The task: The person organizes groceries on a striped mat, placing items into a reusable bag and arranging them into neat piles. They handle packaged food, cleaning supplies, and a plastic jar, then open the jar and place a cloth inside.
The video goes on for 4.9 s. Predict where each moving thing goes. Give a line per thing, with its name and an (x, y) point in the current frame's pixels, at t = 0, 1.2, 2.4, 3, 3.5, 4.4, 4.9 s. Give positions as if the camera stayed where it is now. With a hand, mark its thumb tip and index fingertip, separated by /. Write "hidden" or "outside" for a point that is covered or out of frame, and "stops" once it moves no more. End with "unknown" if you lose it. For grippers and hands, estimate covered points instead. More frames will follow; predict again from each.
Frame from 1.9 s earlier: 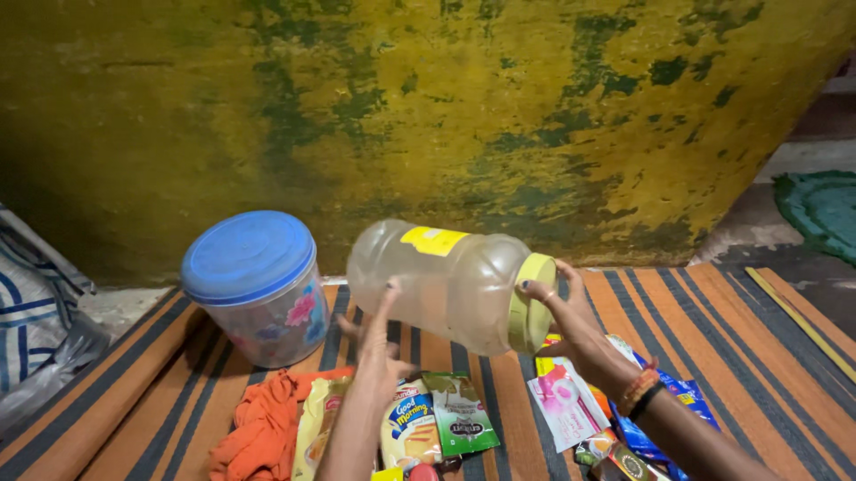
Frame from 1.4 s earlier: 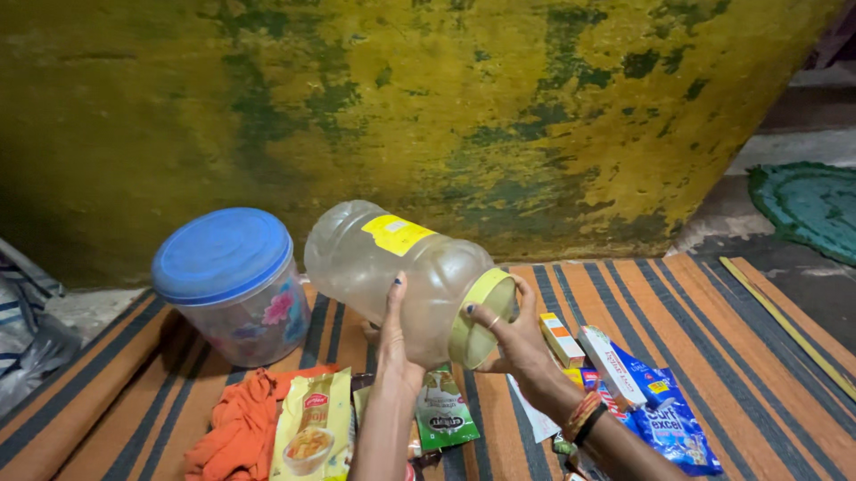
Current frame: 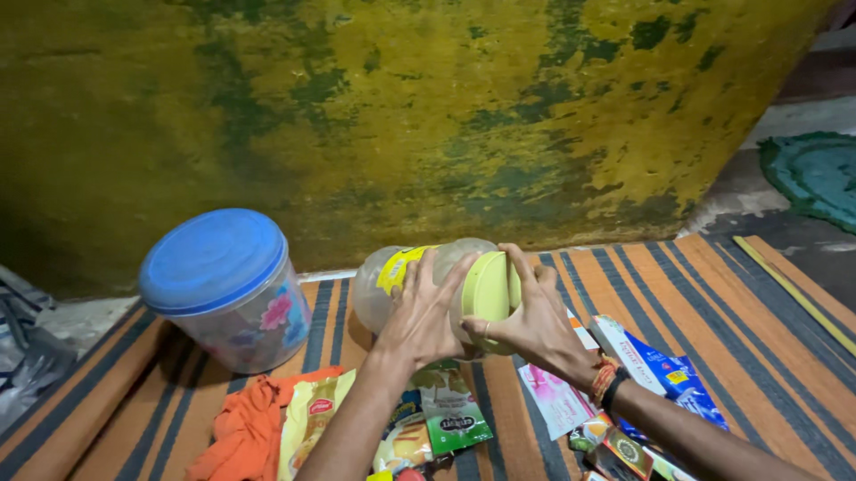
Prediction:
clear plastic jar: (415, 294) (421, 294) (436, 277) (405, 273) (407, 281) (384, 286) (371, 297)
yellow jar lid: (492, 302) (457, 246) (561, 268) (492, 307) stops
left hand: (481, 359)/(473, 250) (452, 297)/(438, 201) (442, 294)/(411, 203) (410, 271)/(362, 207) (407, 276)/(350, 220) (244, 362)/(227, 346) (247, 444)/(221, 393)
right hand: (469, 331)/(509, 246) (458, 306)/(421, 230) (537, 273)/(585, 225) (492, 340)/(520, 320) (489, 303)/(496, 275) (391, 306)/(385, 269) (375, 331)/(372, 293)

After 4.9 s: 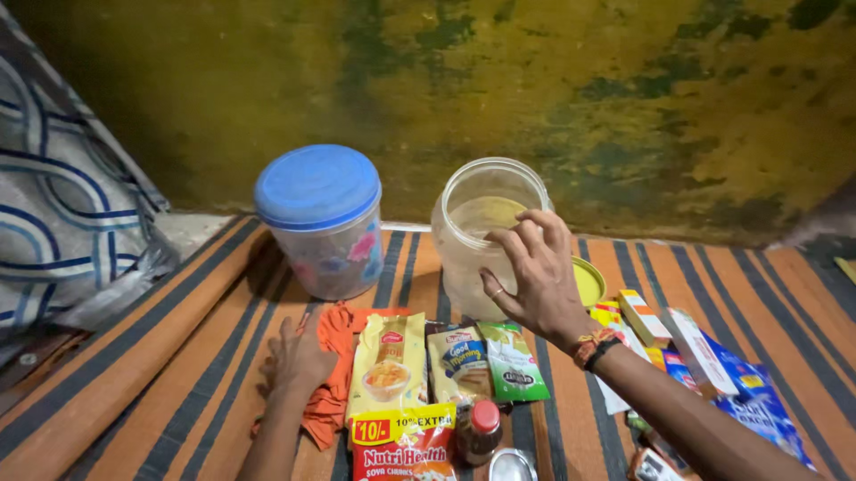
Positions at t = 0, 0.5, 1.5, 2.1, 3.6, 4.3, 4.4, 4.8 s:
clear plastic jar: (488, 240) (482, 254) (619, 332) outside outside outside outside outside
orange cloth: (330, 371) (322, 371) (486, 274) (810, 391) (758, 476) outside outside outside
left hand: (332, 357)/(314, 308) (316, 365)/(300, 355) (450, 196)/(454, 216) (703, 254)/(657, 216) outside (439, 475)/(452, 475) (436, 464)/outside (430, 459)/outside
right hand: (485, 274)/(492, 236) (482, 302)/(481, 267) (613, 360)/(631, 319) outside (763, 434)/(734, 428) outside/(725, 467) outside/(732, 474) outside

